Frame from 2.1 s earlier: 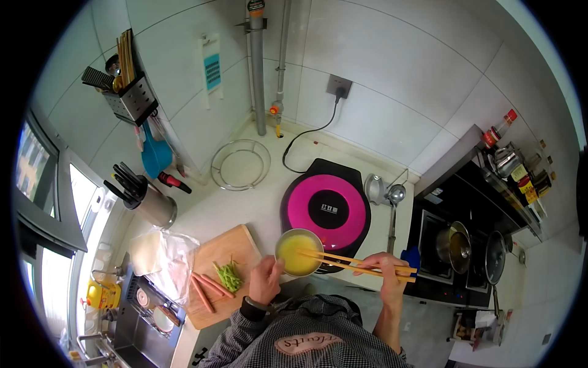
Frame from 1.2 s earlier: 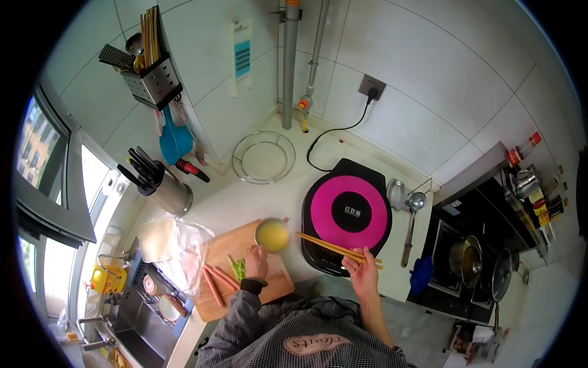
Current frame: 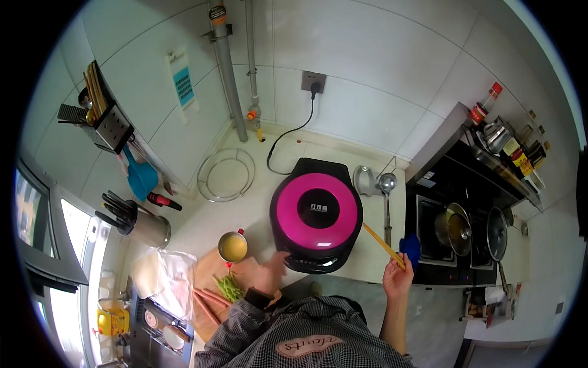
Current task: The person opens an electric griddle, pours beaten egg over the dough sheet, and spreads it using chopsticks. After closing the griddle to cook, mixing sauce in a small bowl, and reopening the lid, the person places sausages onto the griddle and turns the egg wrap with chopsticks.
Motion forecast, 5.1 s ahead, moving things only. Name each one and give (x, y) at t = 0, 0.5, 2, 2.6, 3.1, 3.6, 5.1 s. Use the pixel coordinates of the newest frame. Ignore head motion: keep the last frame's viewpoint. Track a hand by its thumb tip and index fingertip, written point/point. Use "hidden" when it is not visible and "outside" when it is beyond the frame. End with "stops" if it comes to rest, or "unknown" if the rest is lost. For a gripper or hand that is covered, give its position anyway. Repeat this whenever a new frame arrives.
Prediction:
pair of wooden chopsticks: (385, 247) (393, 252) (399, 259) (406, 271) (395, 266) (348, 225) (346, 230)
pink and black griddle lid: (317, 210) (317, 210) (320, 205) (344, 129) (338, 119) (332, 118) (332, 118)
left hand: (279, 266)/(284, 255) (314, 281)/(316, 258) (310, 266)/(320, 247) (342, 79)/(346, 70) (339, 73)/(340, 59) (268, 224)/(272, 218) (232, 261)/(219, 257)
right hand: (407, 255)/(402, 254) (413, 263)/(409, 262) (417, 270)/(413, 269) (422, 283)/(420, 281) (419, 280)/(410, 276) (359, 230)/(353, 229) (358, 232)/(351, 231)

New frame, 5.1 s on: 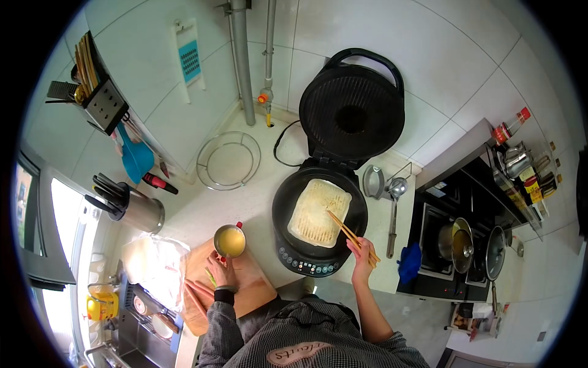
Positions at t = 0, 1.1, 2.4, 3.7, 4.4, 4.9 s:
small red metal cup: (230, 241) (229, 241) (231, 242) (295, 228) (302, 223) (315, 211)
pair of wooden chopsticks: (354, 238) (337, 240) (333, 243) (358, 225) (342, 240) (347, 238)
rectangular dough sheet: (320, 213) (318, 216) (326, 221) stops
left hand: (228, 256)/(214, 251) (229, 257)/(218, 252) (229, 258)/(227, 262) (281, 238)/(277, 241) (287, 233)/(283, 235) (303, 221)/(296, 224)
right hand: (367, 242)/(359, 239) (341, 249)/(339, 244) (332, 250)/(332, 245) (367, 228)/(361, 227) (339, 249)/(342, 242) (345, 250)/(346, 243)

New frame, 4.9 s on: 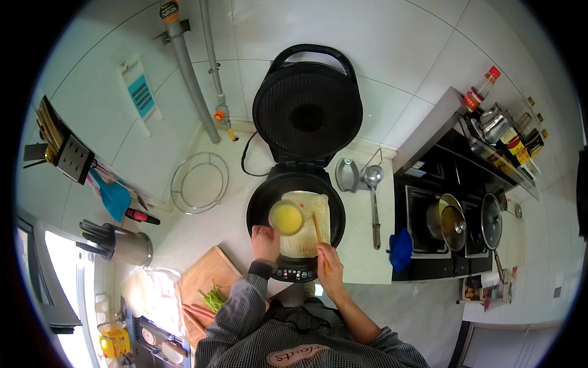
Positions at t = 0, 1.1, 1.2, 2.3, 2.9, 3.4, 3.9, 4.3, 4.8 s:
small red metal cup: (287, 218) (290, 207) (291, 207) (290, 208) (292, 207) (295, 205) stops
pair of wooden chopsticks: (321, 240) (330, 228) (332, 227) (316, 242) stops
left hand: (276, 230)/(271, 234) (281, 219)/(275, 223) (281, 219)/(275, 224) (281, 220)/(274, 223) (282, 217)/(276, 221) (287, 216)/(280, 219) (290, 217)/(282, 217) stops
right hand: (321, 252)/(320, 246) (335, 231)/(331, 230) (336, 227)/(332, 227) (313, 252)/(316, 246) stops

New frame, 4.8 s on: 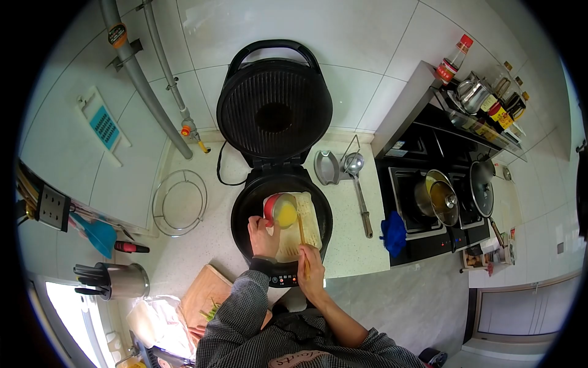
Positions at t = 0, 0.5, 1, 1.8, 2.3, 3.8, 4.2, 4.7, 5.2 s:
small red metal cup: (281, 210) (280, 209) (269, 205) (266, 202) (265, 205) (273, 206) (278, 208) (282, 208) (286, 209)
pair of wooden chopsticks: (303, 242) (304, 243) (327, 230) (316, 222) (328, 217) stops
left hand: (276, 224)/(269, 224) (272, 223)/(266, 225) (260, 219)/(254, 224) (257, 216)/(251, 223) (257, 218)/(250, 225) (265, 220)/(259, 224) (271, 222)/(263, 224) (276, 226)/(268, 225) (279, 229)/(272, 226)
right hand: (303, 253)/(302, 246) (304, 253)/(304, 247) (338, 229)/(332, 230) (324, 219)/(317, 220) (339, 207)/(333, 212) stops

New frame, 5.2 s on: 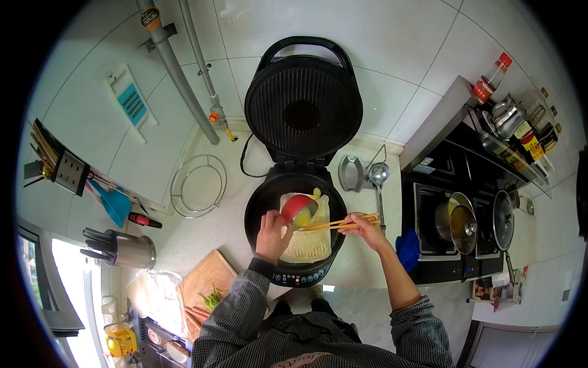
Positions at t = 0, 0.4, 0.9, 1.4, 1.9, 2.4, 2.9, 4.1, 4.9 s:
small red metal cup: (300, 210) (302, 212) (301, 210) (216, 227) (199, 262) stops
pair of wooden chopsticks: (339, 224) (339, 224) (340, 225) (339, 227) (337, 229) (360, 218) (350, 211) (352, 213) (345, 230)
left hand: (290, 228)/(284, 224) (291, 230)/(286, 224) (287, 229)/(283, 222) (215, 245)/(215, 249) (201, 275)/(204, 281) (205, 268)/(196, 265) (244, 248)/(238, 243) (296, 190)/(296, 190) (299, 192)/(298, 190)

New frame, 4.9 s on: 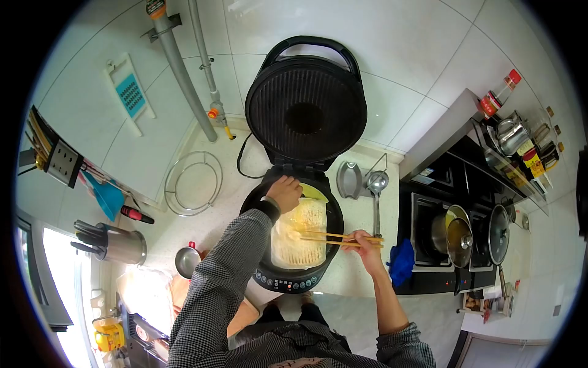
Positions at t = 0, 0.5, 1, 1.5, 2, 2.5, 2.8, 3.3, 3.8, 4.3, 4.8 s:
pair of wooden chopsticks: (341, 238) (336, 232) (339, 234) (339, 236) (335, 239) (348, 239) (358, 228) (350, 214) (349, 215) (340, 239) (329, 254)
left hand: (296, 197)/(295, 194) (296, 196)/(296, 194) (297, 199)/(296, 196) (298, 201)/(297, 198) (294, 196)/(294, 194) (294, 194)/(294, 192) (297, 201)/(298, 200) (292, 205)/(293, 204) (282, 223)/(286, 215) (241, 288)/(249, 277) (236, 308)/(241, 299)
right hand: (359, 234)/(351, 237) (351, 221)/(344, 226) (354, 223)/(346, 230) (353, 226)/(346, 233) (347, 230)/(340, 236) (364, 234)/(357, 237) (374, 227)/(366, 229) (357, 210)/(351, 212) (361, 215)/(353, 217) (355, 239)/(347, 238) (347, 253)/(338, 252)

